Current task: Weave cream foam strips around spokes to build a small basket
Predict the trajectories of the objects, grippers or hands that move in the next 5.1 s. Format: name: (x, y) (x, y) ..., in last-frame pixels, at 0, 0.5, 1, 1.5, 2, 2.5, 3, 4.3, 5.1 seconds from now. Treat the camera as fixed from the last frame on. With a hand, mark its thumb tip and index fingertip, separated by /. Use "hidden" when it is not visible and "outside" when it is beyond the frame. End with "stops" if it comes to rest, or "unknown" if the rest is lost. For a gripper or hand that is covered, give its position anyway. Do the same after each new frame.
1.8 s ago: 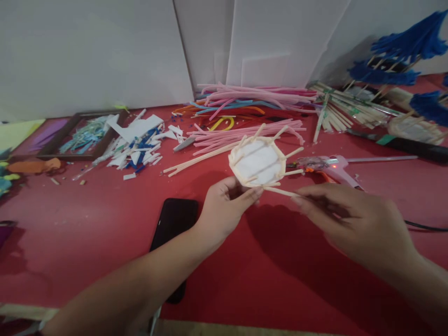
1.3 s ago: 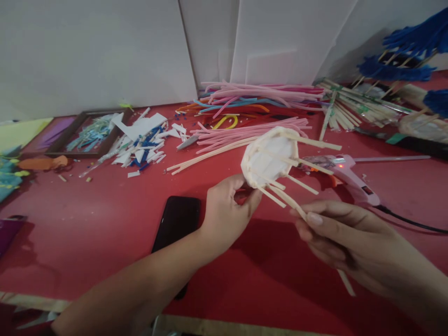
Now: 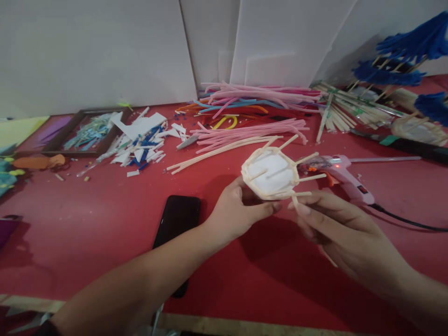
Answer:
small woven basket with white base and wooden spokes: (270, 173) (275, 172) (283, 178) (279, 176) (280, 180) (280, 183) (268, 166) (280, 174) (291, 182)
cream foam weaving strip: (296, 203) (334, 259) (336, 264) (345, 255) (296, 207) (298, 207) (284, 211) (320, 270) (340, 286)
left hand: (288, 208)/(277, 179) (293, 204)/(282, 190) (296, 215)/(293, 198) (296, 206)/(285, 197) (308, 221)/(288, 201) (306, 219)/(289, 206) (284, 194)/(268, 189) (299, 211)/(281, 188) (290, 214)/(280, 198)
right hand: (297, 206)/(289, 206) (289, 204)/(283, 209) (291, 211)/(299, 219) (301, 204)/(293, 199) (302, 209)/(287, 211) (306, 214)/(289, 215) (292, 216)/(284, 214) (286, 202)/(279, 209) (285, 216)/(311, 220)

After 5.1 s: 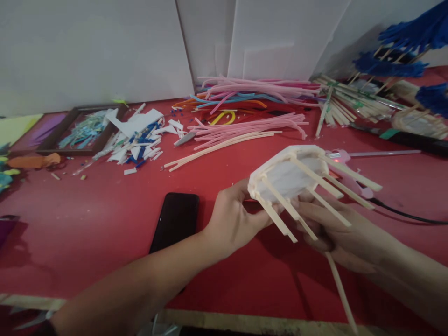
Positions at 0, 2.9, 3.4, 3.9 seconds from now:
small woven basket with white base and wooden spokes: (289, 177) (279, 173) (283, 172) (284, 175)
cream foam weaving strip: (337, 280) (297, 257) (291, 259) (274, 263)
pink hot glue gun: (343, 166) hidden hidden (362, 197)
left hand: (288, 210)/(278, 194) (278, 205)/(270, 188) (280, 204)/(278, 188) (278, 203)/(276, 180)

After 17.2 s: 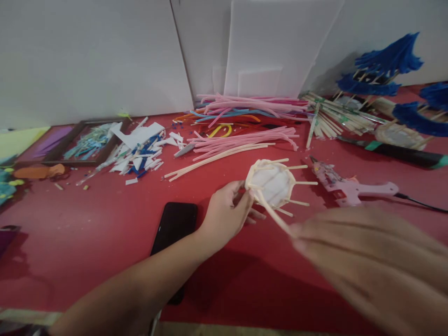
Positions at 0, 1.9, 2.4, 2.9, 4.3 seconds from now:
small woven basket with white base and wooden spokes: (271, 183) (279, 183) (283, 184) (283, 184) (282, 191)
cream foam weaving strip: (281, 222) (290, 255) (296, 261) (299, 264) (306, 268)
pink hot glue gun: (347, 188) hidden (345, 225) (353, 225) (353, 219)
left hand: (258, 191)/(259, 190) (258, 195)/(264, 196) (263, 199)/(267, 200) (262, 199)/(268, 203) (264, 203)/(269, 208)

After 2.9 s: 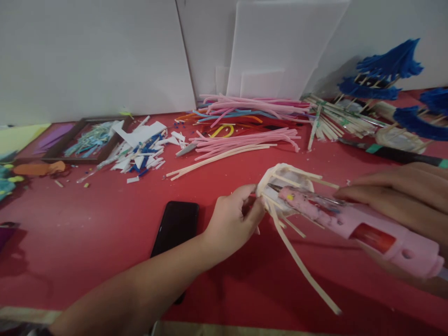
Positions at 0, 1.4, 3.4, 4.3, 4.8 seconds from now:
small woven basket with white base and wooden spokes: (286, 184) (284, 191) (276, 193) (273, 189) (272, 188)
cream foam weaving strip: (301, 264) (308, 268) (305, 254) (280, 195) hidden
pink hot glue gun: (357, 225) (356, 219) (338, 174) stops
left hand: (265, 199)/(270, 203) (266, 203)/(271, 208) (261, 202)/(264, 207) (254, 201)/(260, 201) (256, 201)/(262, 199)
right hand: (369, 226)/(338, 206) (359, 220)/(348, 216) (356, 192)/(347, 183) (309, 195)/(297, 209) (286, 197)/(276, 197)

